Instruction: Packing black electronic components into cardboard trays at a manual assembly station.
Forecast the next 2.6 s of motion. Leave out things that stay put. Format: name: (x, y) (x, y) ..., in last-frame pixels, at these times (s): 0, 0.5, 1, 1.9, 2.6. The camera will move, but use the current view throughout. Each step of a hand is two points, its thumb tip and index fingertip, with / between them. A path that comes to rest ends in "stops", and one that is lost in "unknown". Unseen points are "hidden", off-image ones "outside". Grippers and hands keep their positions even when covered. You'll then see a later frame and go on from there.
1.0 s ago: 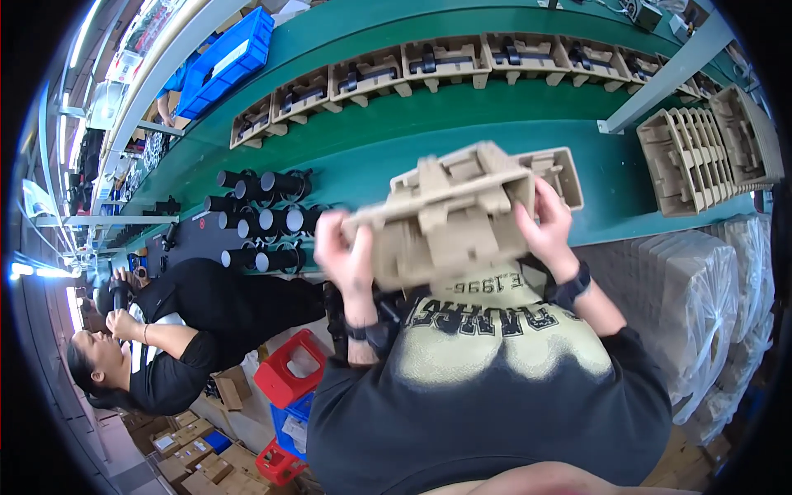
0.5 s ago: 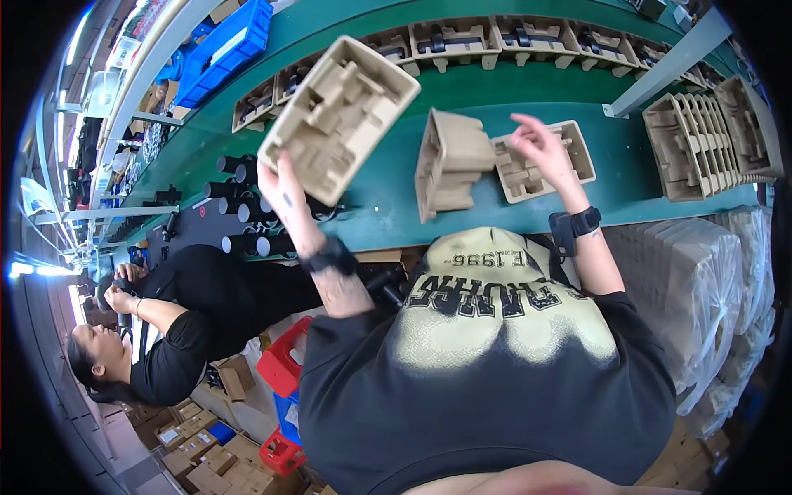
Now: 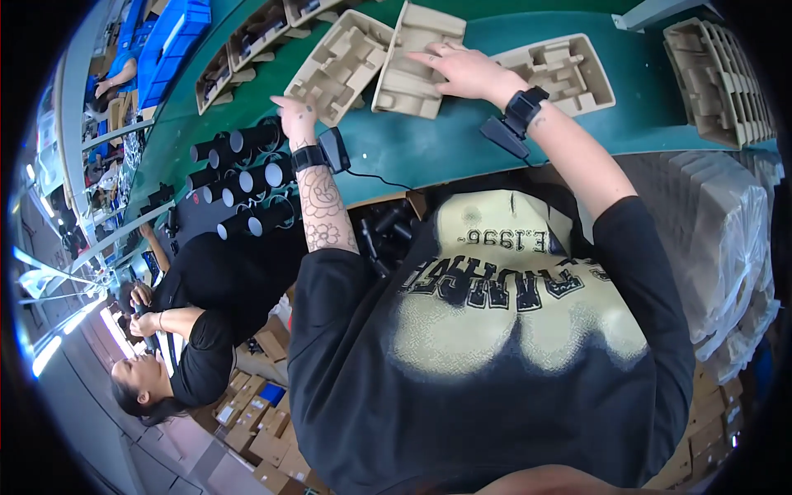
molded cardboard tray: (417, 59) (444, 82) (429, 94) (397, 135) (387, 152)
molded cardboard tray: (556, 78) (556, 93) (561, 104) (475, 58) (489, 62)
left hand: (303, 98)/(287, 100) (446, 140)/(450, 107) (427, 138)/(436, 112) (395, 84)/(369, 57) (417, 193)/(420, 185)
right hand: (434, 83)/(416, 56) (620, 124)/(623, 111) (601, 158)/(590, 152) (514, 70)/(512, 74) (563, 212)/(561, 205)

